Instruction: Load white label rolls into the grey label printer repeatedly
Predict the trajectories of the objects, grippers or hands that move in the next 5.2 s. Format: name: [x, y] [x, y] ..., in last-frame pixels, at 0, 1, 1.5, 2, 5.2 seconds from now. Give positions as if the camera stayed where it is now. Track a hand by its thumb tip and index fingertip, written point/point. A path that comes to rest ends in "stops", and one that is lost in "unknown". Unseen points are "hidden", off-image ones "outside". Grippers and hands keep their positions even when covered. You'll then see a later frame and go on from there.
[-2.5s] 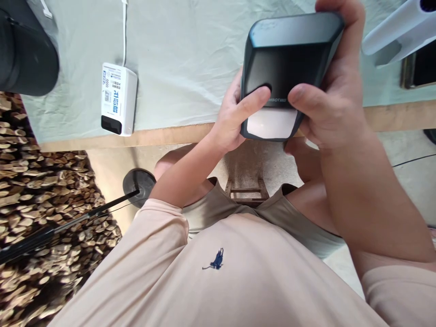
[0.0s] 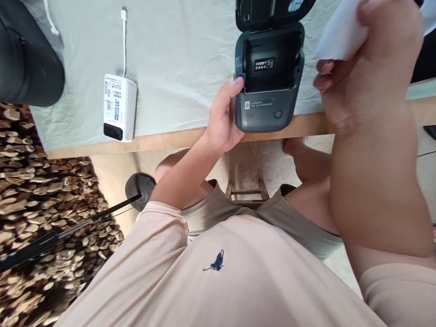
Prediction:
white label roll with narrow core: [343, 35] [319, 51] stops
white label roll with wide core: [364, 41] [364, 41] hidden hidden [260, 115]
left hand: [242, 81]/[267, 72] [229, 92]/[248, 103] [230, 93]/[246, 100] [234, 93]/[254, 86] [234, 89]/[243, 101]

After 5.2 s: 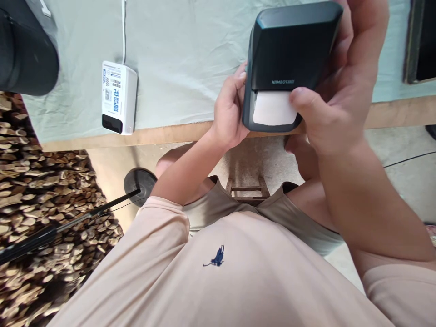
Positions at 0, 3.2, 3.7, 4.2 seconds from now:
grey label printer: [287, 68] [282, 67] [285, 64] [277, 76]
white label roll with narrow core: [342, 37] [342, 37] [329, 37] [311, 37]
white label roll with wide core: [275, 107] hidden [368, 23] [368, 23]
left hand: [243, 79]/[252, 93] [241, 82]/[262, 75] [247, 74]/[265, 61] [261, 70]/[272, 54]

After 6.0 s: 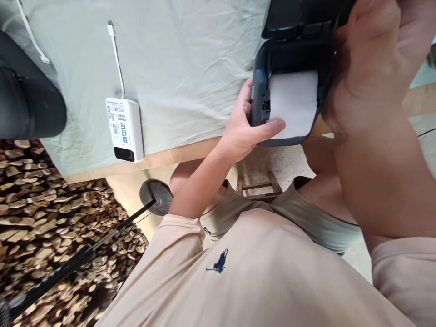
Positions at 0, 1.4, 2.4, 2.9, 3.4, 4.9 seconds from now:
grey label printer: [292, 89] [291, 79] [296, 77] [290, 80] [280, 79] [241, 60]
white label roll with narrow core: [293, 100] [287, 121] [299, 81] [301, 87] [397, 35] [310, 57]
left hand: [284, 119]/[270, 72] [246, 88]/[269, 70] [267, 81]/[282, 63] [274, 89]/[281, 69] [245, 89]/[263, 71] [209, 73]/[226, 59]

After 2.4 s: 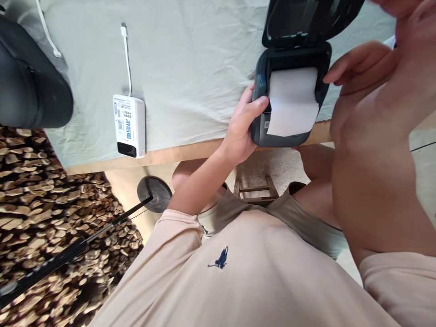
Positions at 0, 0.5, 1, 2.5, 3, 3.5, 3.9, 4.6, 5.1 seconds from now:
grey label printer: [292, 93] [286, 94] [278, 93] [243, 73] [243, 73] [247, 81] [247, 87] [257, 80] [255, 77]
white label roll with narrow core: [293, 96] [296, 101] [373, 68] [305, 76] stops
white label roll with wide core: [387, 60] [387, 60] [387, 60] [387, 60] [339, 56] hidden [253, 80] [255, 100] [254, 111]
left hand: [265, 94]/[279, 79] [272, 101]/[279, 84] [245, 99]/[263, 84] [213, 83]/[230, 70] [207, 89]/[227, 85] [212, 94]/[228, 86] [230, 87]/[238, 53] [246, 105]/[240, 68] [246, 109]/[240, 69]
right hand: [432, 2]/outside [303, 96]/[306, 66] [416, 45]/[378, 38] unknown

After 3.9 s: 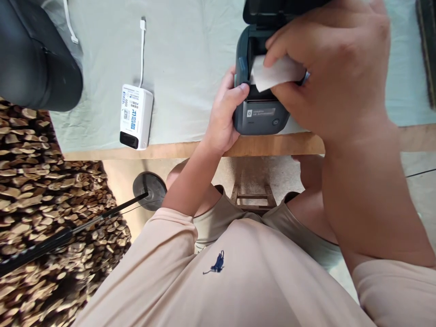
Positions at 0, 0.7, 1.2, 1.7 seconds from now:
grey label printer: [262, 86] [273, 80] [272, 75] [258, 81]
white label roll with wide core: [276, 71] [273, 96] [269, 107] [253, 127]
left hand: [245, 84]/[257, 51] [259, 104]/[257, 66] [258, 109]/[257, 67] [235, 82]/[264, 69]

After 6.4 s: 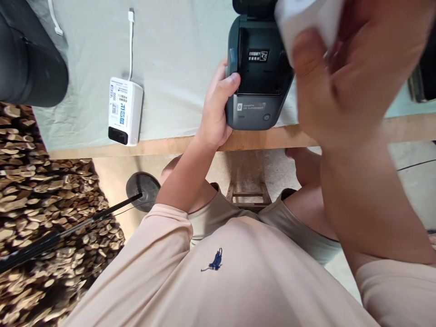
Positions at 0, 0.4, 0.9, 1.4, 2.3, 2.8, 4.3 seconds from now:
grey label printer: [259, 73] [255, 80] [253, 64] [255, 67] [264, 68] [263, 77] [271, 79]
white label roll with narrow core: hidden [267, 65] [253, 70] [256, 79] [261, 105] [256, 118] [270, 89]
left hand: [237, 73]/[255, 54] [242, 76]/[252, 55] [243, 81]/[250, 67] [251, 100]/[243, 51] [251, 105]/[236, 43] [247, 84]/[259, 55] [243, 77]/[264, 45]

